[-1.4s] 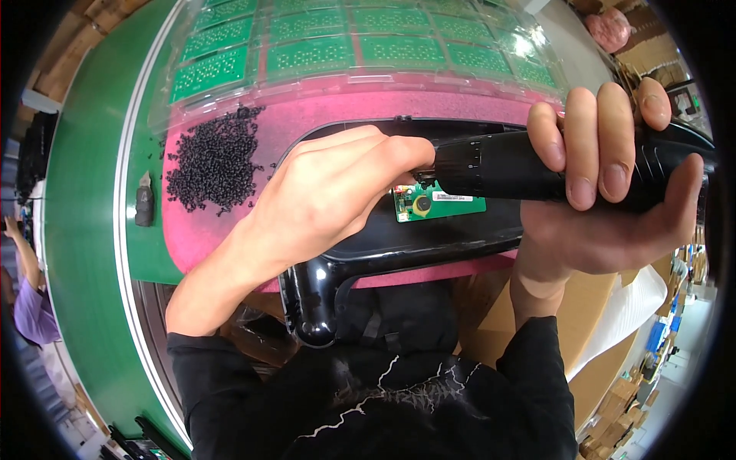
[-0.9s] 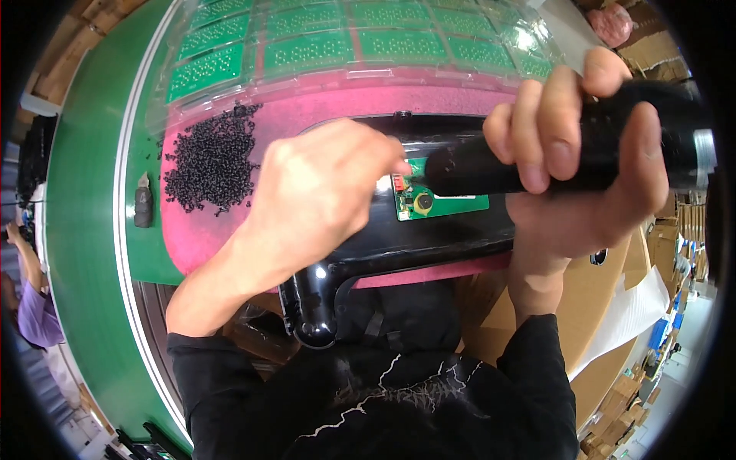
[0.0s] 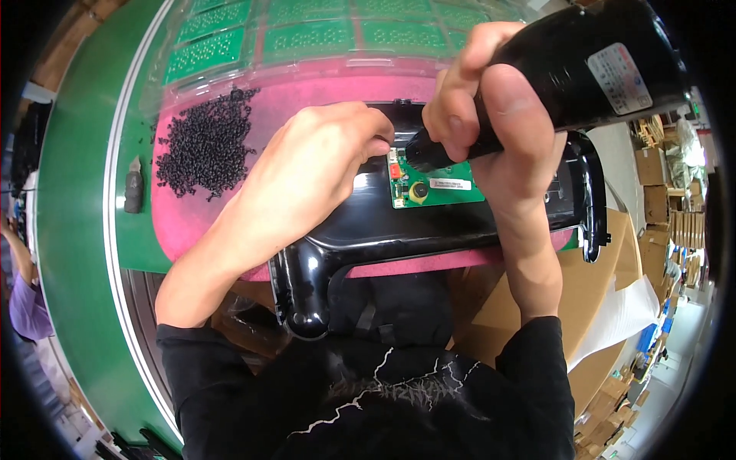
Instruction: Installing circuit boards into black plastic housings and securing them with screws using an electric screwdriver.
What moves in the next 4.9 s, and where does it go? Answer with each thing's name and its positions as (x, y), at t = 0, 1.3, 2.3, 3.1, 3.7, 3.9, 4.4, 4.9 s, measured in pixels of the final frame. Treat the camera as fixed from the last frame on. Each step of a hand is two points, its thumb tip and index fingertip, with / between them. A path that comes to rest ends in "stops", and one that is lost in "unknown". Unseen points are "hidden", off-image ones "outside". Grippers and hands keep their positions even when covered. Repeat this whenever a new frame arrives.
black electric screwdriver: (552, 83) (568, 232) (558, 157) (609, 186) (597, 144) (565, 105) (522, 32) (522, 32)
black plastic housing: (420, 213) (420, 213) (420, 213) (420, 213) (450, 200) (450, 186) (431, 221) (408, 72)
left hand: (379, 144)/(381, 133) (412, 197)/(411, 186) (380, 176)/(376, 165) (407, 207)/(389, 93) (357, 116)/(372, 86) (348, 115)/(356, 85) (342, 125)/(329, 108) (114, 240)/(85, 218)
right hand: (500, 81)/(467, 56) (668, 331)/(667, 218) (542, 202)/(490, 135) (630, 188)/(598, 139) (600, 153)/(566, 122) (589, 78)/(567, 82) (445, 134)/(454, 87) outside

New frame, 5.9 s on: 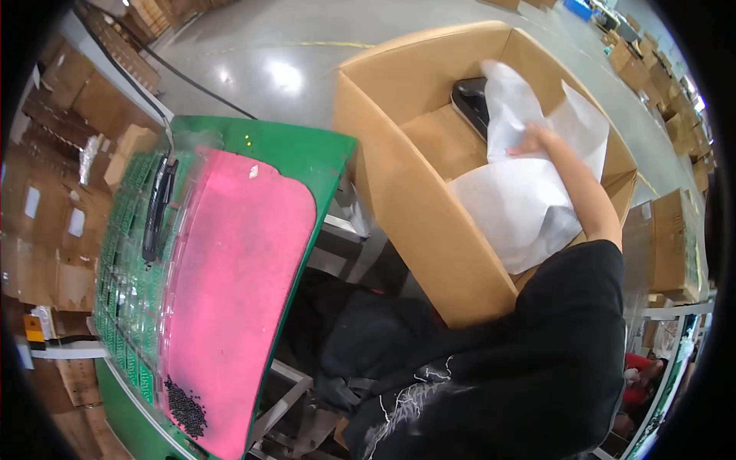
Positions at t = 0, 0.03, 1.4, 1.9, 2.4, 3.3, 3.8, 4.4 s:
white foam sheet: (529, 178) (527, 181) (621, 147) (522, 363) (550, 350) hidden hidden hidden
black plastic housing: (471, 106) (471, 106) (471, 106) (471, 106) (471, 106) (525, 131) (491, 143) (404, 175)
left hand: outside outside (309, 271)/(308, 256) (285, 287)/(280, 275) (241, 315)/(243, 307) (317, 338)/(311, 335) (343, 338)/(331, 334) (302, 387)/(279, 372)
right hand: (510, 147)/(522, 118) (512, 150)/(525, 126) (637, 173)/(633, 167) (517, 374)/(517, 375) (628, 258)/(626, 251) (513, 142)/(508, 144) (532, 149)/(529, 155) (440, 168)/(431, 163)

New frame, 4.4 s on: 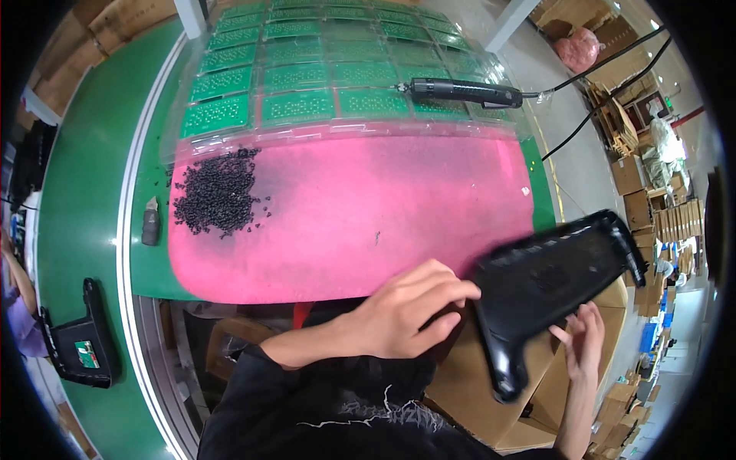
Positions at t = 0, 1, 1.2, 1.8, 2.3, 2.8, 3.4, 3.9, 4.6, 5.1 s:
black plastic housing: (552, 282) (400, 229) (397, 232) (415, 230) stops
green circuit board: (292, 30) (292, 30) (299, 26) (396, 151) (411, 230) (396, 223) (408, 222) (411, 215) (398, 215) (397, 210)
left hand: (448, 316)/(471, 293) (351, 183)/(342, 168) (356, 178)/(343, 166) (335, 171)/(361, 116) (369, 256)/(373, 187) (352, 261)/(359, 206) (358, 199)/(355, 207) (360, 173)/(362, 205) (353, 251)/(363, 196) (350, 247)/(364, 189)
right hand: (585, 307)/(581, 300) (298, 51)/(303, 32) (299, 46)/(308, 29) (432, 146)/(410, 117) (465, 223)/(465, 196) (448, 241)/(451, 210) (451, 215)/(435, 213) (458, 216)/(446, 223) (439, 241)/(441, 198) (433, 232)/(435, 189)

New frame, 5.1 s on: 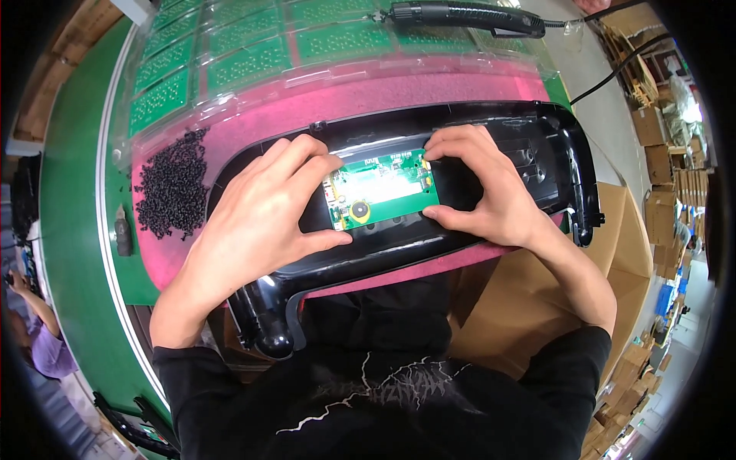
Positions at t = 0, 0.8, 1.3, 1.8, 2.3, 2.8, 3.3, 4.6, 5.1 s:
black electric screwdriver: (466, 17) (466, 17) outside (548, 218) (579, 295) (551, 302) (542, 287) (514, 105) (529, 231)
green circuit board: (382, 190) (380, 191) (378, 193) (371, 204) (371, 204) (371, 204) (371, 204) (378, 193) (371, 200)
left hand: (328, 238)/(336, 165) (337, 236)/(335, 163) (350, 245)/(337, 150) (364, 266)/(367, 233) (340, 220)/(344, 209) (349, 226)/(357, 212) (351, 229)/(362, 216) (339, 223)/(351, 199) (352, 225)/(352, 207)
right hand: (434, 208)/(433, 156) (448, 140)/(459, 70) outside unknown

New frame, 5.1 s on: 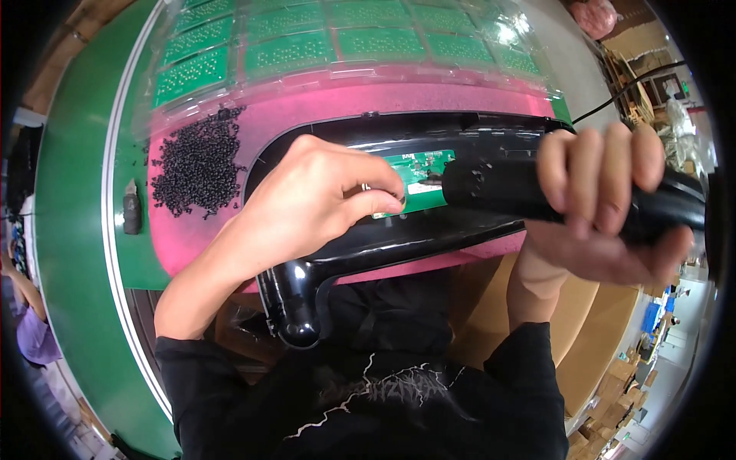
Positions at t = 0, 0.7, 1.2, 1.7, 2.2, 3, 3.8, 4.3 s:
black electric screwdriver: (563, 193) (545, 224) (544, 154) (537, 138) (533, 117) (522, 105) (547, 182) (531, 179)
left hand: (392, 206)/(392, 190) (388, 196)/(387, 175) (363, 174)/(351, 169) (355, 172)/(343, 173) (363, 171)/(342, 177) (353, 183)/(352, 171) (376, 166)/(380, 156) (372, 193)/(385, 167)
right hand: (681, 255)/(641, 170) (646, 354)/(633, 218) (635, 173)/(522, 98) (582, 142)/(475, 93) (555, 121)/(450, 76) (521, 155)/(410, 99) (624, 239)/(510, 150) (532, 310)/(434, 179)

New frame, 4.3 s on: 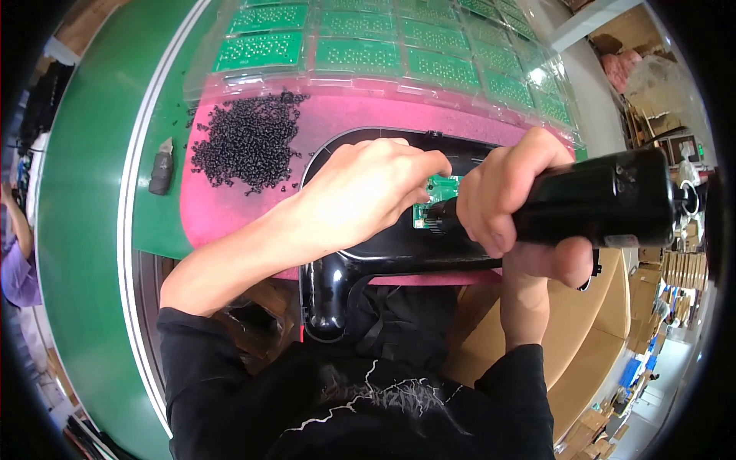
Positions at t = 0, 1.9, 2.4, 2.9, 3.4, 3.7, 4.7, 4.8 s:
black electric screwdriver: (563, 205) (552, 126) (542, 121) stops
black plastic housing: (425, 236) (479, 228) (158, 87) (68, 179) (57, 247) stops
green circuit board: (439, 195) (456, 214) (136, 34) (79, 144) (61, 257) stops
black plastic housing: hidden hidden (548, 344) (561, 334) (566, 354) (575, 344) (621, 276) (595, 268)
left hand: (423, 195)/(439, 174) (401, 159)/(390, 148) (109, 106)/(112, 117) (58, 192)/(64, 180) (197, 176)/(205, 158) (339, 220)/(348, 215) (361, 251)/(373, 241) (391, 268)/(404, 224)
right hand: (599, 267)/(512, 184) (630, 161)/(610, 142) (605, 289)/(615, 295) (548, 329)/(554, 333) (579, 347)/(572, 347) (566, 337)/(558, 342) (637, 292)/(638, 285) (611, 290)/(605, 288)

